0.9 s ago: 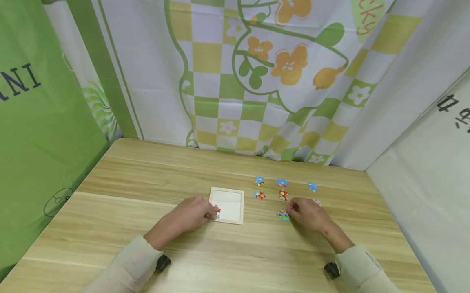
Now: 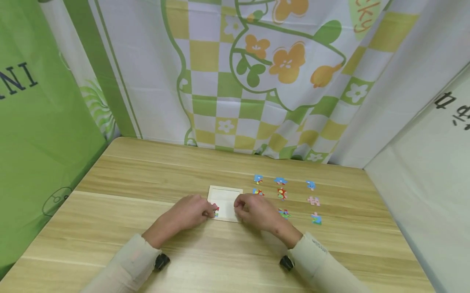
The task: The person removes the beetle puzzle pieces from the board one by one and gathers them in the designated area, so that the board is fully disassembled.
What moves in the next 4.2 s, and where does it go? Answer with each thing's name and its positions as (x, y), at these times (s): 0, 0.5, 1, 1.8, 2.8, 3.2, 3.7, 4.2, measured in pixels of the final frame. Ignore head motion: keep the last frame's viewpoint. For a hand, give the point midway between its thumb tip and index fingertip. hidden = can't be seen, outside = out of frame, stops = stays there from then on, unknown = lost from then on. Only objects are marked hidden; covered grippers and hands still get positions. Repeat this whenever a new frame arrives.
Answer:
right hand: (239, 207) (226, 209) stops

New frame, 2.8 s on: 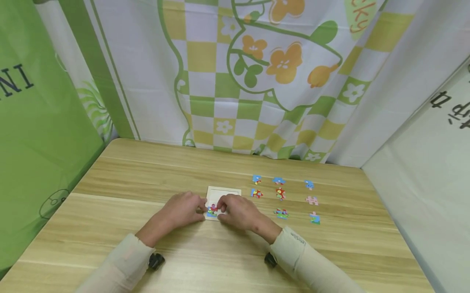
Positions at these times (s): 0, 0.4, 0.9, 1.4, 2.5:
red, green and blue puzzle piece: (212, 212) (212, 211) (212, 212) (211, 212) (252, 209)
right hand: (223, 211) (222, 211) (222, 209) (222, 211) (261, 205)

